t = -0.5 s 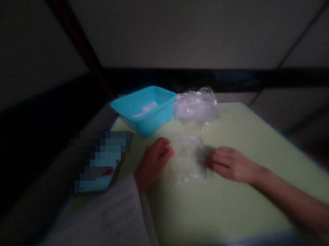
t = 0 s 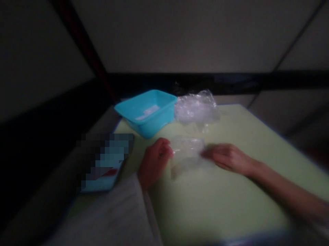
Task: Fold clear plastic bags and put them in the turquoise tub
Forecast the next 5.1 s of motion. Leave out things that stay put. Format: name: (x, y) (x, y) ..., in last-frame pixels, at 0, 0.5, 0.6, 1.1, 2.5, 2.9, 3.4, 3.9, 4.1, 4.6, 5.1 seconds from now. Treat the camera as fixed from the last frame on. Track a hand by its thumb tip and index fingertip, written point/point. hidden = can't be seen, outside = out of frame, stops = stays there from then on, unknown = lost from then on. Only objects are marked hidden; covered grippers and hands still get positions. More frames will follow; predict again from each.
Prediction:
clear plastic bag: (188, 156) (189, 145) (188, 144) (186, 143) (184, 148) (183, 147) (186, 152) (184, 149) (184, 149) (187, 150) (189, 152)
left hand: (171, 149)/(171, 147) (170, 149)/(169, 142) (169, 149)/(167, 141) (165, 147)/(165, 137) (191, 194)/(200, 163) (192, 195)/(201, 167) (173, 158)/(176, 143) (187, 176)/(191, 169) (188, 175)/(190, 171) (184, 170)/(187, 165) (184, 170)/(188, 172)
right hand: (213, 162)/(203, 160) (207, 146)/(206, 144) (206, 146)/(206, 139) (204, 153)/(208, 147) (209, 166)/(208, 167) (209, 168)/(201, 160) (208, 167)/(203, 164) (204, 160)/(208, 163) (202, 161)/(208, 165) (204, 166)/(198, 165) (204, 167)/(198, 165)

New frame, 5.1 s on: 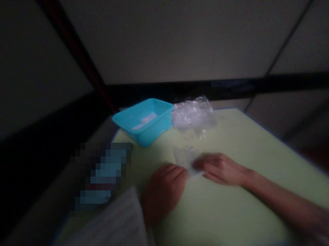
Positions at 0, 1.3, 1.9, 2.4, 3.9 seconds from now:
left hand: (183, 178)/(187, 181) (176, 159)/(173, 147) (186, 169)/(186, 153) (187, 171)/(186, 154) (179, 159)/(179, 167)
right hand: (203, 175)/(196, 173) (189, 180)/(185, 154) (188, 182)/(184, 152) (189, 182)/(184, 153) (191, 158)/(196, 145)

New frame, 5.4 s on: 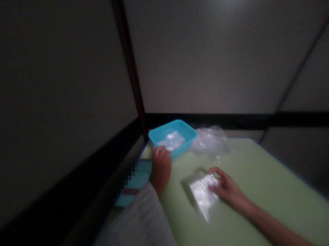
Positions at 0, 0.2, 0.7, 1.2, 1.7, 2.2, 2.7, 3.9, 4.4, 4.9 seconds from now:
clear plastic bag: (204, 193) (212, 188) (220, 148) (208, 158) (202, 162) (201, 158) (172, 136) (170, 140) stops
turquoise plastic tub: (173, 139) (179, 140) (202, 159) (204, 164) (204, 166) (202, 163) (167, 138) (168, 142) stops
clear plastic bag: hidden hidden hidden hidden hidden hidden (211, 142) (206, 166) (207, 180) (206, 180)
left hand: (170, 156)/(173, 157) (174, 164)/(176, 165) (186, 184)/(192, 192) (190, 190)/(196, 199) (188, 191)/(196, 200) (186, 188)/(192, 196) (170, 154)/(169, 155) (194, 171)/(200, 168) (206, 174)/(203, 173) (190, 168)/(187, 175)
right hand: (208, 188)/(208, 176) (217, 182)/(219, 179) (227, 144)/(232, 145) (210, 147)/(208, 150) (204, 169)/(199, 159) (203, 152)/(199, 150) (221, 147)/(219, 148) (224, 165)/(214, 162) (228, 175)/(220, 163) (218, 177)/(219, 159)

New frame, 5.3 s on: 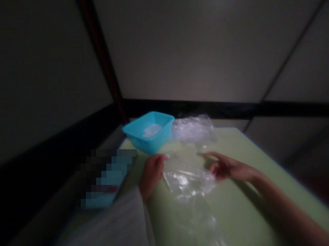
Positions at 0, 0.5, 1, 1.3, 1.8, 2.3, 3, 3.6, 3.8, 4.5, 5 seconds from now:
clear plastic bag: (189, 186) (191, 184) (191, 186) (192, 185) (196, 182) (189, 192) (191, 191) (192, 191) (192, 190) stops
left hand: (166, 157)/(167, 162) (173, 165)/(167, 155) (176, 163)/(166, 151) (177, 171)/(166, 148) (166, 158)/(159, 148) (179, 171)/(172, 151) (174, 161)/(166, 149) (169, 158)/(163, 149) (169, 157)/(165, 151) (178, 172)/(176, 156) (179, 171)/(184, 160)
right hand: (220, 183)/(204, 157) (203, 174)/(201, 149) (209, 170)/(204, 153) (211, 169)/(204, 151) (222, 175)/(207, 152) (227, 182)/(212, 174) (202, 167)/(200, 153) (205, 167)/(203, 152) (205, 165)/(204, 153) (215, 162)/(213, 156) (213, 154)/(212, 148)

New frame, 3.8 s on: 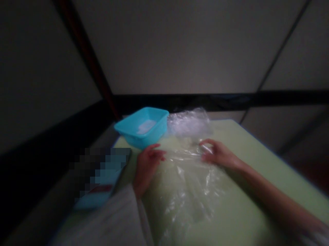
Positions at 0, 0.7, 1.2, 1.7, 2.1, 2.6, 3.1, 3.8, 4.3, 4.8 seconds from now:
left hand: (164, 152)/(160, 146) (175, 167)/(172, 151) (175, 165)/(180, 155) (177, 170)/(185, 159) (179, 175)/(188, 163) (179, 175)/(185, 161) (178, 175)/(184, 160) (184, 179)/(190, 164) (184, 178)/(185, 182) (181, 176)/(179, 166)
right hand: (201, 158)/(200, 147) (211, 155)/(209, 149) (209, 147)/(208, 141) (204, 156)/(201, 155) (207, 154)/(201, 149) (209, 148)/(203, 145) (207, 158)/(201, 152) (205, 177)/(206, 182) (205, 181)/(207, 185) (219, 203)/(211, 189)

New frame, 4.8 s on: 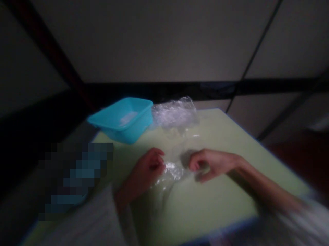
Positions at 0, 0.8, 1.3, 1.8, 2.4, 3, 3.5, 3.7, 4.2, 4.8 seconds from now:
clear plastic bag: (174, 169) (176, 163) (180, 167) (180, 180) (183, 175) (171, 174) (184, 176) (186, 178) (182, 176) (181, 177)
left hand: (165, 167)/(163, 157) (161, 163)/(159, 153) (165, 192)/(172, 164) (159, 205)/(156, 212) (152, 208)/(152, 212) (137, 156)/(147, 146) (151, 158)/(158, 154) (177, 185)/(182, 179) (162, 180)/(157, 150) (165, 169)/(163, 155)
right hand: (201, 187)/(194, 175) (198, 163)/(194, 161) (199, 169)/(195, 165) (205, 195)/(200, 194) (197, 156)/(188, 147) (205, 216)/(189, 208) (192, 177)/(183, 161) (190, 183)/(180, 164) (190, 183)/(179, 158) (187, 190)/(174, 162)

